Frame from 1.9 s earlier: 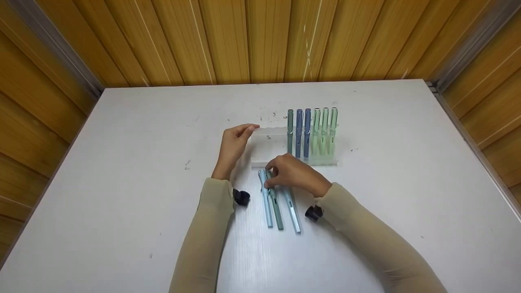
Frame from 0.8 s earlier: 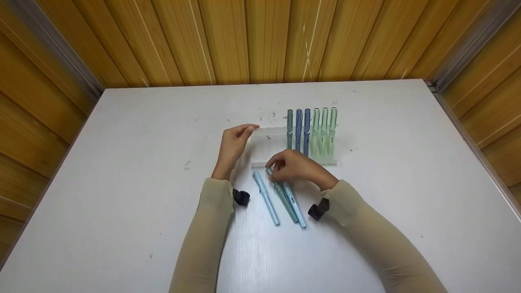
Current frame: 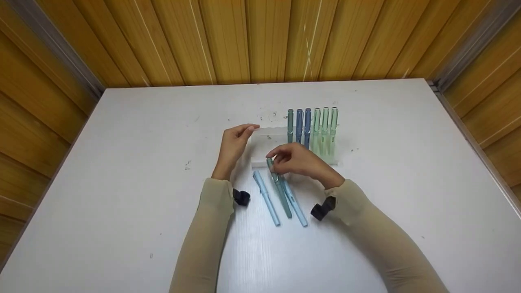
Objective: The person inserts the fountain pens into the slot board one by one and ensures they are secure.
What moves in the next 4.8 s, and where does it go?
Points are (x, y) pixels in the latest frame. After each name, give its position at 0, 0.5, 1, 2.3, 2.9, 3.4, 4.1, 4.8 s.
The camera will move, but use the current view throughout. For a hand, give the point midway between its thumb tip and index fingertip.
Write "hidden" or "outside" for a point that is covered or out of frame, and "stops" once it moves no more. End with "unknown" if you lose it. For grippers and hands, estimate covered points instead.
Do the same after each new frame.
dark green fountain pen: (279, 188) (275, 178) (275, 164) (282, 137) stops
right hand: (273, 167) (273, 156) (278, 143) (289, 118) (292, 118) (294, 119) (289, 123) (286, 120)

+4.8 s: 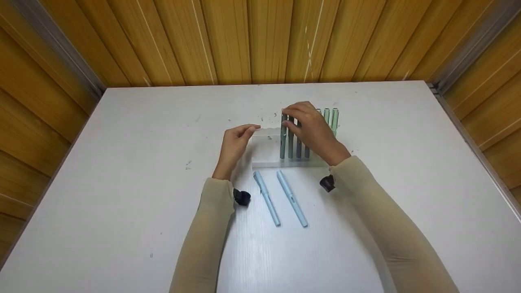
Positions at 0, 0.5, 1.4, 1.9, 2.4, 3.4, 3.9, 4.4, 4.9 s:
right hand: (287, 120) (285, 119) (286, 127) (284, 154) (284, 173) (280, 181) (281, 181) (283, 182) (281, 174)

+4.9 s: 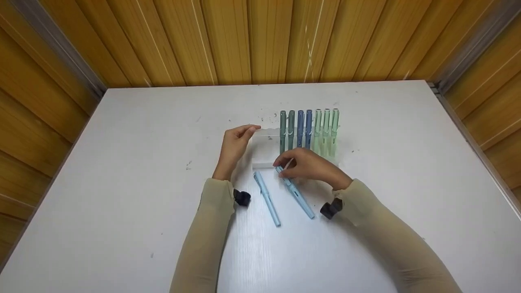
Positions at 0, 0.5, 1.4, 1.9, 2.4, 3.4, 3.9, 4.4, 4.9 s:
light blue fountain pen: (296, 192) (291, 181) (281, 149) (279, 138) (278, 139) (275, 139) stops
right hand: (281, 174) (281, 160) (286, 128) (287, 121) (283, 124) (278, 124) (277, 122) stops

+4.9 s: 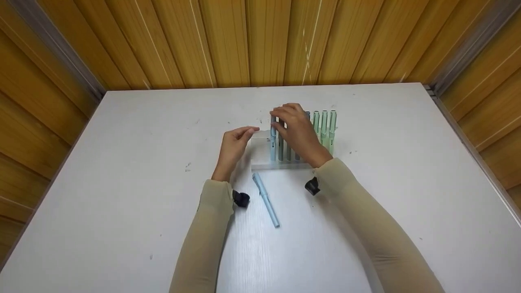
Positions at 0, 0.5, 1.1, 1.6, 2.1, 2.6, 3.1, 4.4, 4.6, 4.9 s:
light blue fountain pen: (266, 200) (266, 200) (266, 200) (266, 200) (268, 200) (269, 199) (271, 198) (268, 161) (269, 152) (270, 143)
right hand: (274, 121) (275, 123) (265, 160) (260, 180) (256, 185) (259, 186) (261, 183) (269, 138) (272, 130) (275, 123)

